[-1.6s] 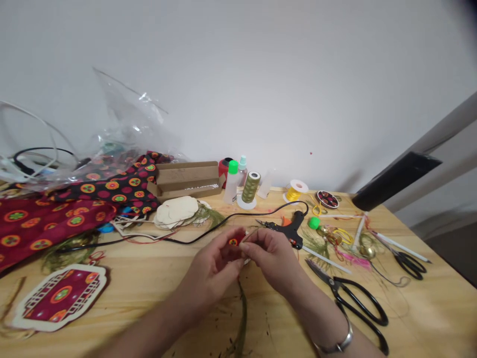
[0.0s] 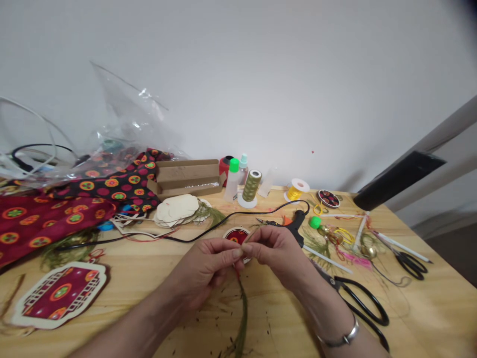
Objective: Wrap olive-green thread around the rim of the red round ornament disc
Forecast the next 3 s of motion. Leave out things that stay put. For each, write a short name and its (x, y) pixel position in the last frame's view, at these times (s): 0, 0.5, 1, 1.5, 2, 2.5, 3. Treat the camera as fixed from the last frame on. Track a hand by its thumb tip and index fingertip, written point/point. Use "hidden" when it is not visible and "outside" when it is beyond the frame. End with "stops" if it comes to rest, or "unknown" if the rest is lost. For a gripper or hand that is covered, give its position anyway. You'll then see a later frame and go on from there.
thin olive-green thread: (244, 243) (244, 242) (245, 241) (242, 236) (232, 239) (238, 231) (239, 238)
left hand: (245, 250)/(246, 256) (244, 250)/(245, 256) (245, 250)/(246, 259) (241, 242)/(242, 253) (235, 239)/(237, 241) (234, 241)/(233, 243) (239, 243)/(241, 253)
right hand: (242, 248)/(246, 251) (242, 248)/(248, 251) (242, 247)/(248, 250) (244, 240)/(241, 248) (236, 262)/(233, 269) (247, 233)/(241, 242) (240, 235)/(231, 237)

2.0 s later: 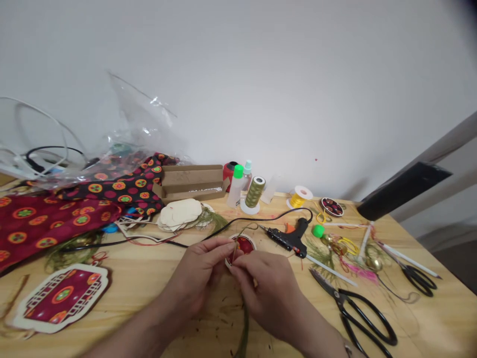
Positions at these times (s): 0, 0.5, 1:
thin olive-green thread: (236, 247) (242, 239) (243, 246)
left hand: (239, 246)/(240, 248) (238, 248)/(237, 250) (243, 250)/(245, 261)
right hand: (239, 270)/(236, 277) (251, 241)/(244, 250) (244, 242)/(234, 244)

